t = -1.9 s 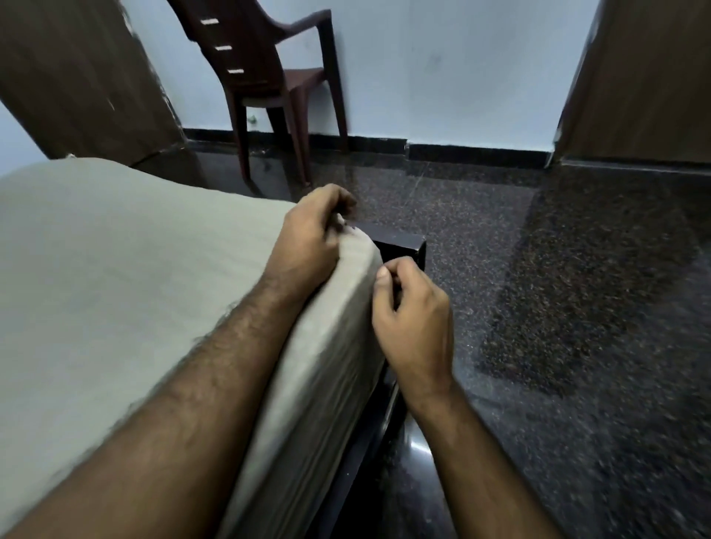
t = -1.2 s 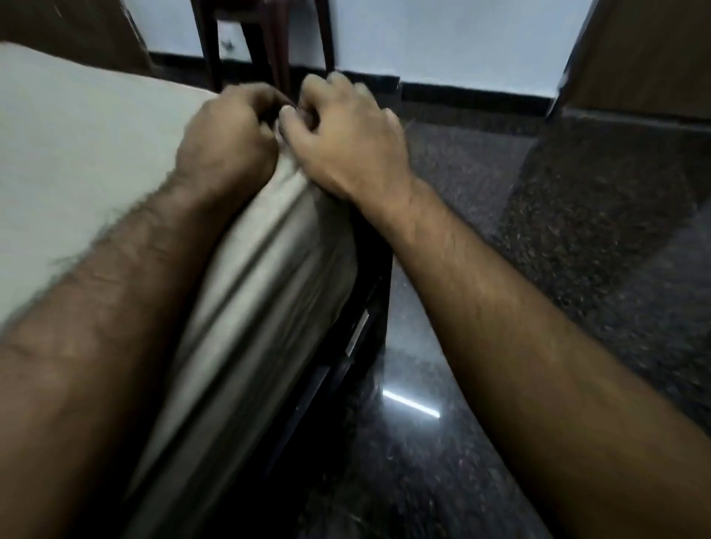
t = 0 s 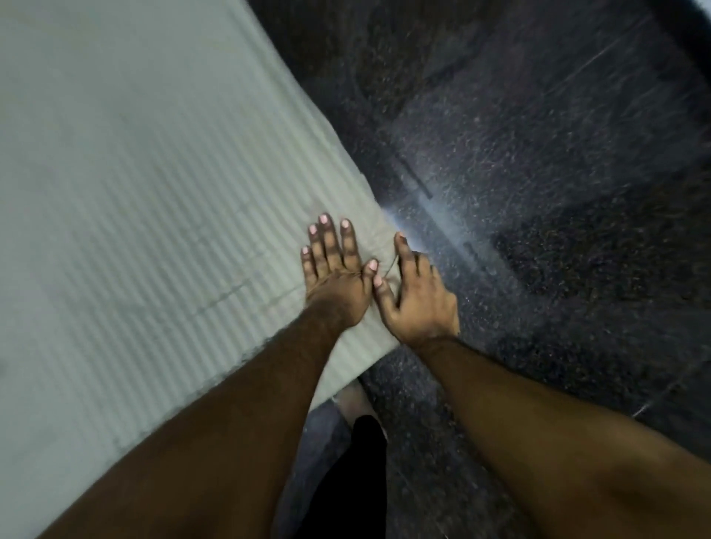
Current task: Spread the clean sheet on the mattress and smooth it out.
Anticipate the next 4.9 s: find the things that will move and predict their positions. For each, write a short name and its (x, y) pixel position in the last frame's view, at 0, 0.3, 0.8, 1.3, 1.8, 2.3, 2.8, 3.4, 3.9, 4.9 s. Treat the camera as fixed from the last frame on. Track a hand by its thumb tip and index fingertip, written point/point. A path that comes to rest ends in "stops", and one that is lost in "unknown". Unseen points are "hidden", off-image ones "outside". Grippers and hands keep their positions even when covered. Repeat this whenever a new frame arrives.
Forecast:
beige striped bed sheet: (144, 211) (158, 234) (193, 246) (226, 273) (248, 237) (266, 230) (264, 235) (272, 237) (265, 242) (272, 257)
left hand: (368, 258)/(332, 222) (368, 260)/(334, 221) (370, 231)/(333, 224) (392, 249)/(365, 236) (446, 240)/(416, 251) (442, 244)/(430, 241) (425, 232)/(425, 233) (433, 292)/(420, 300) (405, 299)/(415, 299) (423, 284)/(403, 291)
right hand: (378, 279)/(402, 236) (378, 282)/(402, 237) (392, 238)/(389, 229) (378, 231)/(378, 228) (405, 226)/(405, 222) (409, 229)/(405, 215) (408, 217)/(407, 191) (422, 251)/(401, 271) (416, 283)/(395, 278) (419, 285)/(392, 274)

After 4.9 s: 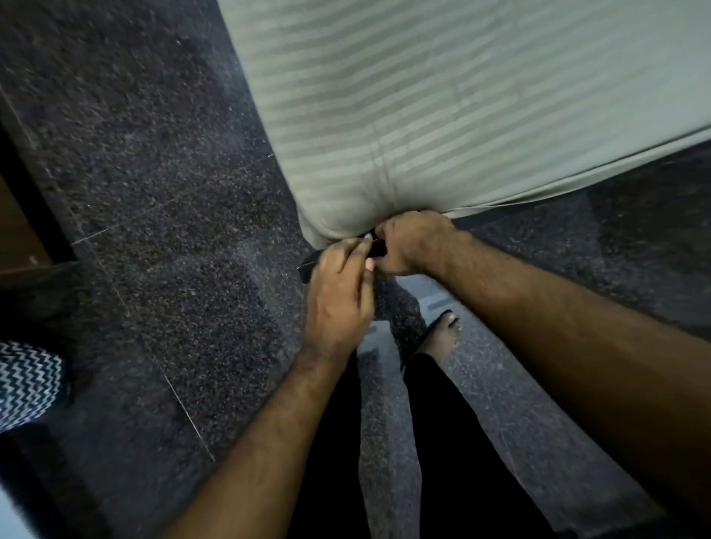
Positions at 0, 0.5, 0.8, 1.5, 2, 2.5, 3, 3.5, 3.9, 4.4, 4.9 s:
beige striped bed sheet: (444, 94) (455, 114) (466, 95) (470, 77) (473, 68) (513, 53) (523, 53) (527, 30) (554, 24) (553, 28) (552, 12)
left hand: (366, 260)/(363, 239) (389, 245)/(378, 233) (415, 220)/(385, 225) (446, 256)/(438, 224) (466, 215)/(447, 218) (550, 216)/(548, 185) (570, 233)/(552, 183) (584, 181)/(542, 181) (611, 180)/(550, 179) (586, 180)/(567, 164) (672, 164)/(676, 112)
right hand: (364, 258)/(381, 235) (410, 255)/(399, 235) (469, 255)/(464, 219) (442, 248)/(449, 212) (524, 220)/(512, 194) (615, 179)/(608, 165) (618, 192)/(594, 180) (593, 173)/(583, 168) (612, 186)/(586, 163) (688, 181)/(660, 142) (656, 138)/(650, 121)

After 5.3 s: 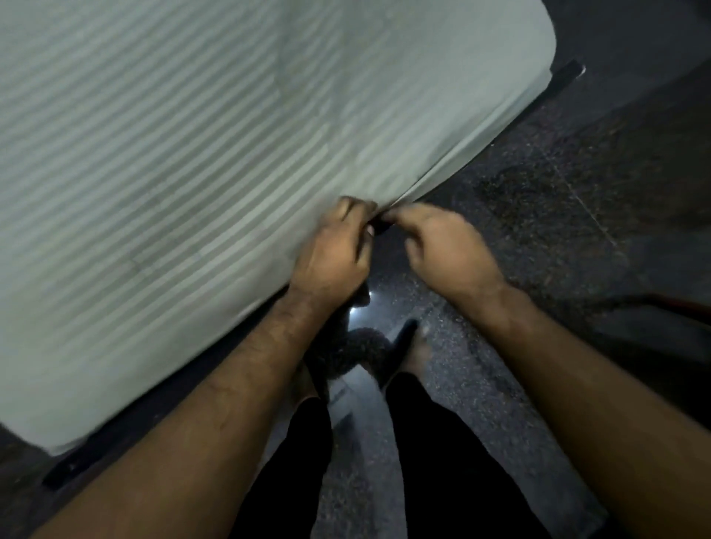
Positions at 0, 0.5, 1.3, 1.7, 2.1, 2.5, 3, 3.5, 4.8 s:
beige striped bed sheet: (217, 167) (262, 119) (302, 110) (309, 116) (338, 91) (361, 72) (365, 66) (347, 85) outside
left hand: (365, 233)/(367, 211) (448, 208)/(426, 177) (448, 161)/(420, 192) (480, 143)/(465, 169) (505, 146)/(494, 112) (490, 128)/(482, 127) (524, 121)/(535, 106) (472, 109)/(493, 99) unknown
right hand: (413, 240)/(384, 215) (465, 193)/(444, 171) (449, 172)/(430, 170) (535, 140)/(513, 117) (531, 128)/(503, 114) (529, 110)/(501, 111) (548, 98)/(544, 86) (555, 114)/(521, 105) unknown

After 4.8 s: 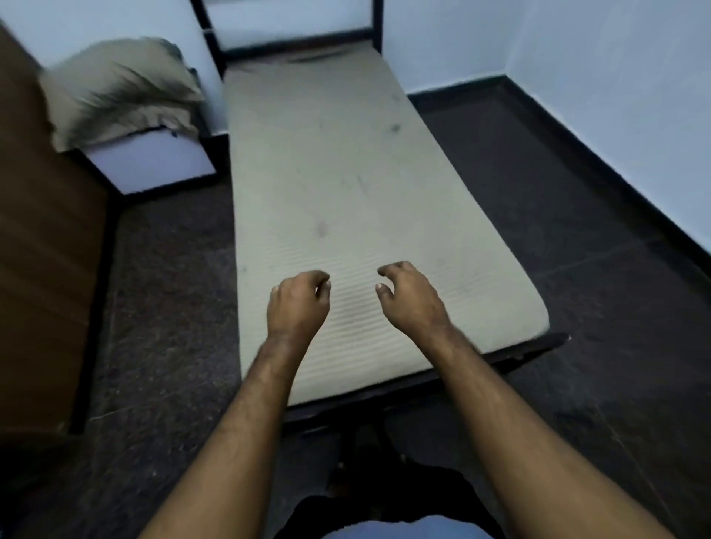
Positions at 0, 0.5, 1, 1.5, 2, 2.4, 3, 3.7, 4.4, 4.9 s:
beige striped bed sheet: (350, 206) (350, 206) (350, 206) (350, 206) (350, 206) (350, 206) (350, 206) (295, 68) (307, 71) (311, 74)
left hand: (325, 281)/(327, 277) (171, 234)/(165, 218) outside outside (65, 17)/outside outside outside (260, 67)/(258, 71) (261, 73)/(259, 77) (262, 71)/(259, 82)
right hand: (380, 282)/(380, 268) (236, 181)/(236, 163) (57, 156)/(77, 137) (71, 69)/(89, 57) outside outside outside (274, 69)/(285, 67) (298, 58)/(300, 59) (299, 60)/(307, 60)

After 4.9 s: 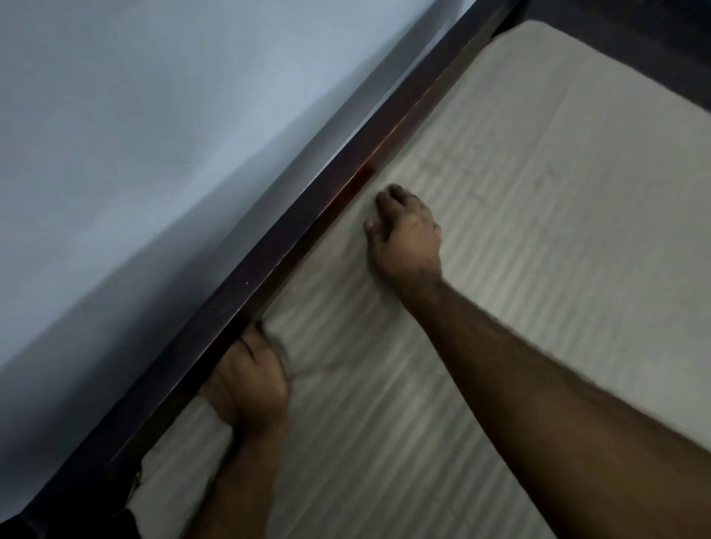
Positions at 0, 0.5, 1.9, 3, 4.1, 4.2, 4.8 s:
beige striped bed sheet: (511, 278) (477, 283) (399, 374) (393, 397) (413, 412) (420, 404) (490, 353)
left hand: (245, 331)/(249, 356) (212, 342)/(201, 350) (125, 520)/(149, 506) (140, 509)/(129, 503) outside/(127, 526) (183, 524)/(161, 487) (287, 459)/(274, 419)
right hand: (372, 216)/(382, 189) (351, 239)/(372, 201) (207, 374)/(220, 372) (124, 493)/(121, 482) (247, 459)/(261, 402) (290, 443)/(328, 390) (310, 358)/(308, 327)

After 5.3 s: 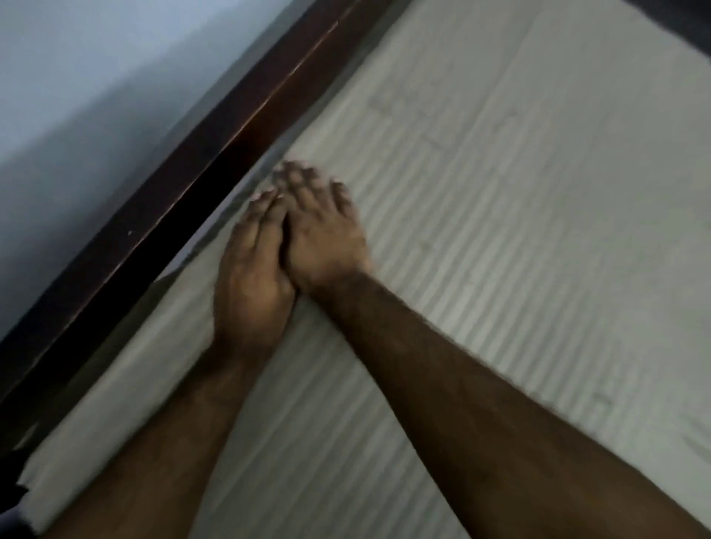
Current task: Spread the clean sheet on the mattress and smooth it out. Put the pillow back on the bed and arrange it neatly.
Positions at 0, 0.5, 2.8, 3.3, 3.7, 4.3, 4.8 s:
beige striped bed sheet: (478, 267) (543, 217) (357, 366) stops
left hand: (280, 246)/(274, 201) (393, 135)/(375, 89) unknown
right hand: (280, 217)/(281, 173) (466, 99)/(515, 95) unknown

